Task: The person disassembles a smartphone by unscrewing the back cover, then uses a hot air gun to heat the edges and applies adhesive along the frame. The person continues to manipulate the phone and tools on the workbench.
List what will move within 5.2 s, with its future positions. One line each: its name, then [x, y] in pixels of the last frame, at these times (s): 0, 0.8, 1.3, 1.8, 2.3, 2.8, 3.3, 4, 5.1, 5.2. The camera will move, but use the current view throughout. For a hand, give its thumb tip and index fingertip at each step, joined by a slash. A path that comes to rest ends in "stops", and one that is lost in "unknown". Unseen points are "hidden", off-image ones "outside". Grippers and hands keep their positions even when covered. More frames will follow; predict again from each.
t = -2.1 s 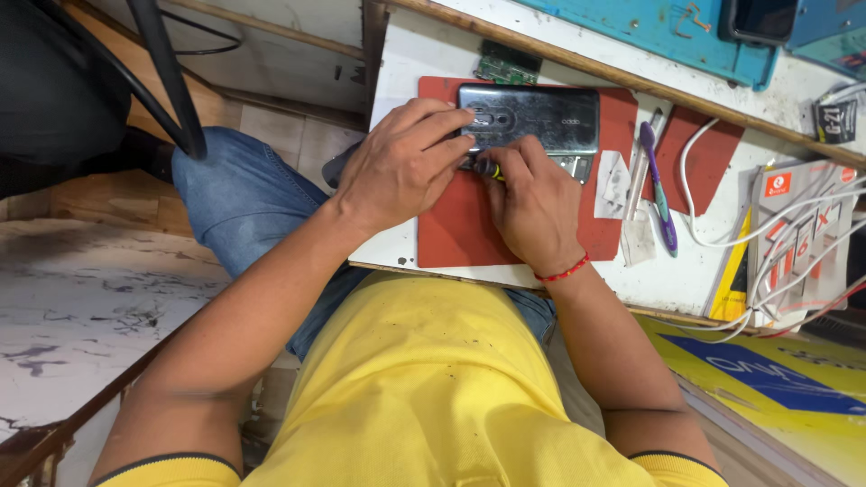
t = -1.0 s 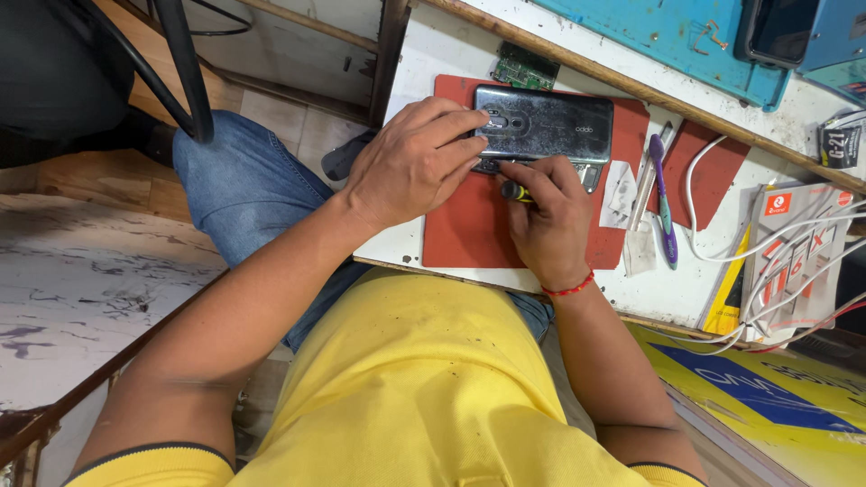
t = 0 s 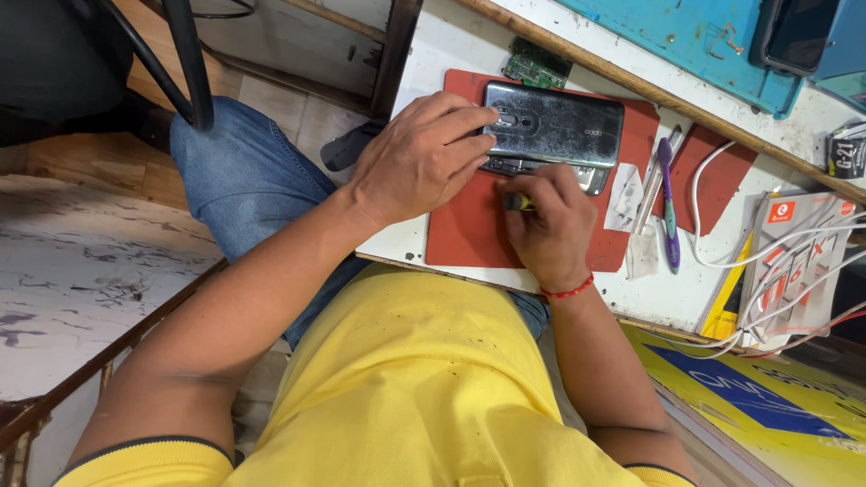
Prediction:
yellow and black screwdriver: [521, 202] [501, 205] [502, 169] [533, 194] [526, 199] [505, 194] [506, 199] [512, 193] [589, 205] [615, 212]
right hand: [505, 186]/[504, 173] [512, 196]/[494, 161] [491, 177]/[504, 160] [516, 205]/[527, 186] [511, 187]/[512, 177] [495, 185]/[495, 170] [494, 180]/[496, 166] [502, 181]/[502, 172] [561, 191]/[561, 177] [604, 192]/[596, 189]

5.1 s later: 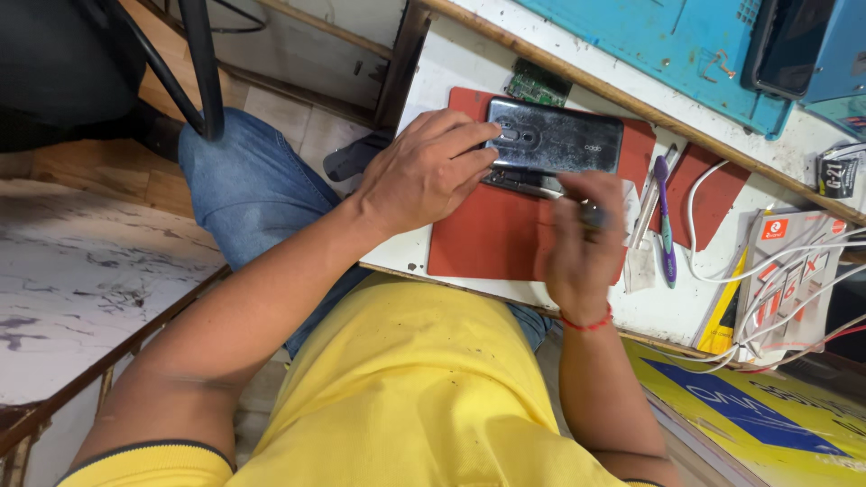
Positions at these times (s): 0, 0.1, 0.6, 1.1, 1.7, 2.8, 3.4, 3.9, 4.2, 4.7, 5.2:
dark glossy Oppo phone back cover: [553, 138] [553, 140] [557, 144] [556, 142] [555, 142] [564, 140] [563, 142] [562, 144] [560, 151] [556, 171] [548, 169]
opened smartphone body: [536, 183] [536, 183] [536, 183] [536, 183] [536, 183] [536, 183] [536, 183] [536, 183] [536, 183] [536, 183] [605, 200]
yellow and black screwdriver: [590, 216] [616, 223] [590, 174] [564, 181] [545, 197] [548, 178] [562, 187] [565, 201] [583, 258] [564, 302] [564, 302]
left hand: [485, 173]/[490, 156] [486, 174]/[491, 158] [486, 176]/[494, 159] [486, 174]/[493, 157] [480, 176]/[490, 157] [488, 177]/[500, 158] [487, 174]/[499, 154] [487, 176]/[497, 157] [491, 187]/[503, 128] [486, 198]/[510, 140] [477, 199]/[502, 149]
right hand: [563, 203]/[563, 189] [605, 204]/[596, 201] [554, 183]/[637, 152] [537, 185]/[604, 182] [516, 193]/[564, 189] [543, 189]/[566, 170] [546, 191]/[564, 174] [553, 217]/[569, 204] [589, 270]/[594, 266] [578, 206]/[596, 149] [573, 217]/[583, 172]

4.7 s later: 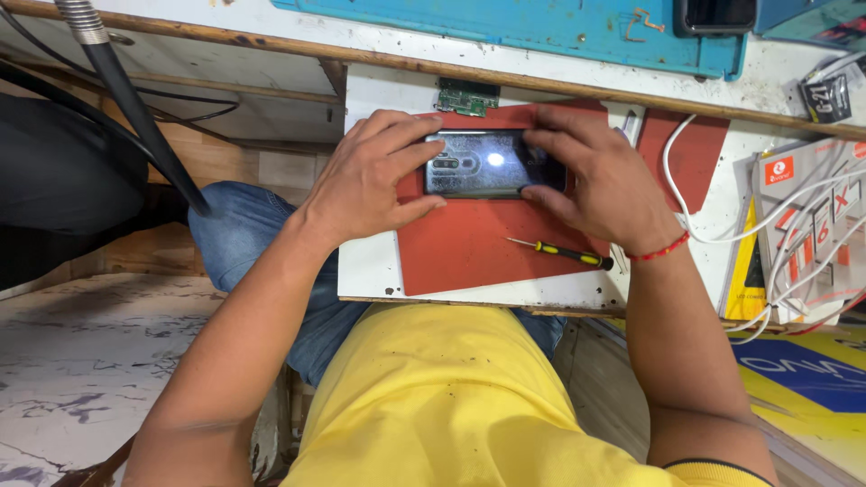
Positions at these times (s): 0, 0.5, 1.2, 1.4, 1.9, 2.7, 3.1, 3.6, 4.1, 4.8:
dark glossy Oppo phone back cover: [494, 164] [490, 164] [494, 165] [499, 166] [498, 163] [508, 163] [513, 140] [509, 139] [504, 150] [498, 198]
opened smartphone body: [494, 193] [490, 192] [494, 188] [502, 189] [503, 192] [521, 172] stops
left hand: [437, 207]/[440, 148] [429, 210]/[437, 158] [442, 210]/[440, 154] [441, 210]/[439, 154] [445, 210]/[452, 152] [448, 198]/[448, 145] [456, 149]/[448, 129] [455, 151]/[449, 124] [449, 183]/[446, 138] [442, 239]/[452, 184]
right hand: [527, 192]/[525, 133] [532, 203]/[526, 158] [510, 210]/[514, 128] [539, 212]/[548, 133] [545, 203]/[547, 120] [561, 208]/[548, 145] [585, 160]/[556, 126] [587, 153]/[556, 123] [584, 149]/[565, 138] [649, 215]/[653, 204]

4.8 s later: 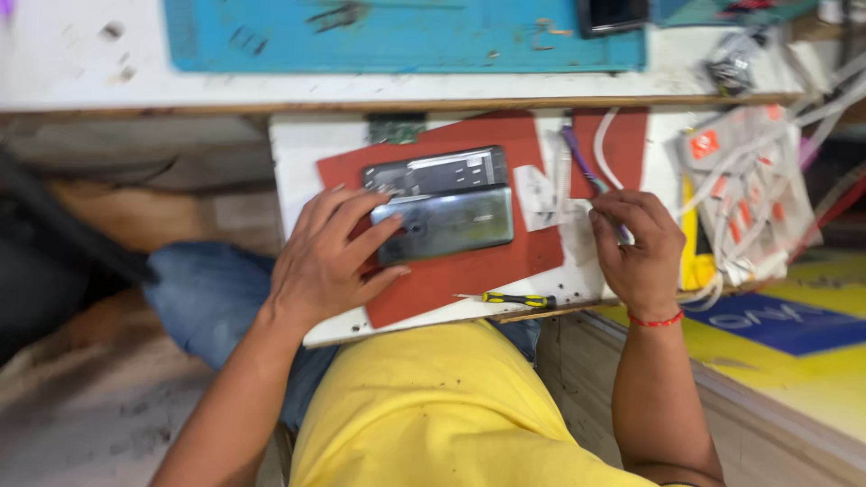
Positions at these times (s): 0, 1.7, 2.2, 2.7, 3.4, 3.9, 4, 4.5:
dark glossy Oppo phone back cover: [442, 225] [414, 240] [425, 279] [425, 279] [468, 191] [470, 201] [471, 199] [456, 192]
black G-21 glue tube with yellow label: hidden hidden [558, 237] [576, 208] [605, 159] stops
left hand: [397, 274]/[395, 220] [387, 292]/[372, 237] [364, 309]/[344, 271] [355, 338]/[348, 322] [444, 233]/[429, 172] [446, 240]/[438, 185] [448, 243]/[439, 187] [443, 235]/[438, 189]
right hand: [596, 212]/[597, 201] [690, 194]/[685, 187] [539, 239]/[539, 227] unknown

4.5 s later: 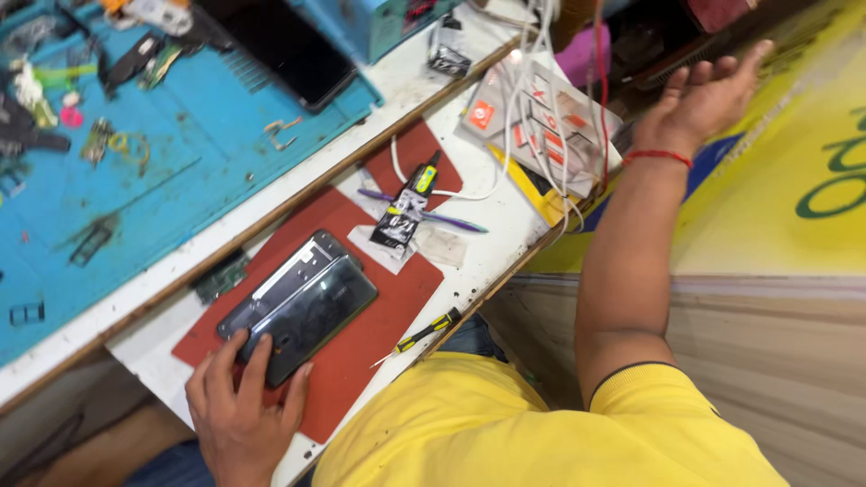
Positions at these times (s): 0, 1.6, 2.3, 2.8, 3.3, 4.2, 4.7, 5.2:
blue squeeze bottle with needle tip: hidden hidden [345, 317] [372, 273] [379, 268] [393, 248] [403, 250] [403, 243]
left hand: [305, 369]/[269, 340] [292, 373]/[252, 346] [285, 377]/[239, 347] [284, 375]/[238, 350] [286, 369]/[246, 349] [289, 368]/[249, 345] [296, 372]/[256, 351] [300, 386]/[258, 363]
right hand: [767, 45]/[741, 52] outside [327, 298]/[298, 285] [366, 283]/[357, 250] [373, 280]/[370, 243] [392, 263]/[385, 225] [403, 261]/[396, 227] [405, 258]/[395, 217]

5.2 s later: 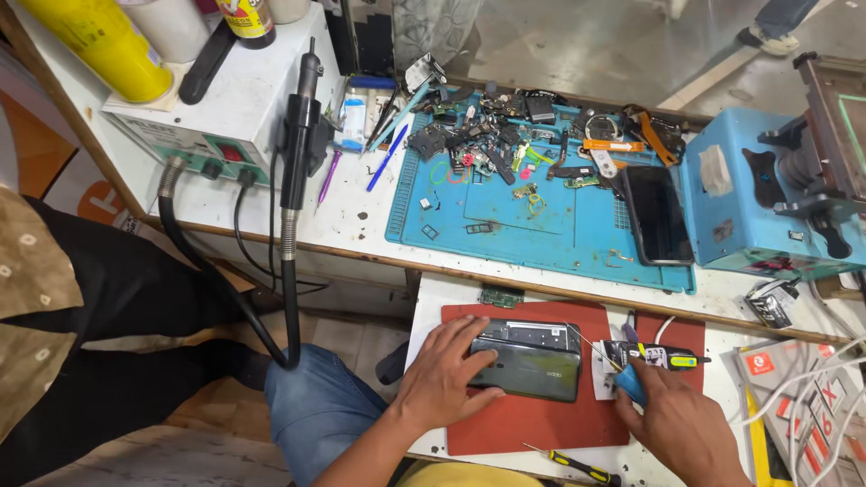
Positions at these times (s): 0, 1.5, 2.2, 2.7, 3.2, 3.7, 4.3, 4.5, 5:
blue squeeze bottle with needle tip: [632, 384] [593, 322] [575, 313] [558, 319] [565, 319] [562, 321] [559, 322] [559, 323] [559, 332]
left hand: [497, 397]/[489, 356] [495, 375]/[486, 342] stops
right hand: [626, 395]/[640, 361] [589, 337]/[583, 304] [573, 328]/[562, 295] [558, 336]/[546, 302] [563, 335]/[555, 304] [561, 338]/[553, 306] [555, 340]/[546, 307] [554, 338]/[547, 306] [556, 345]/[549, 314]

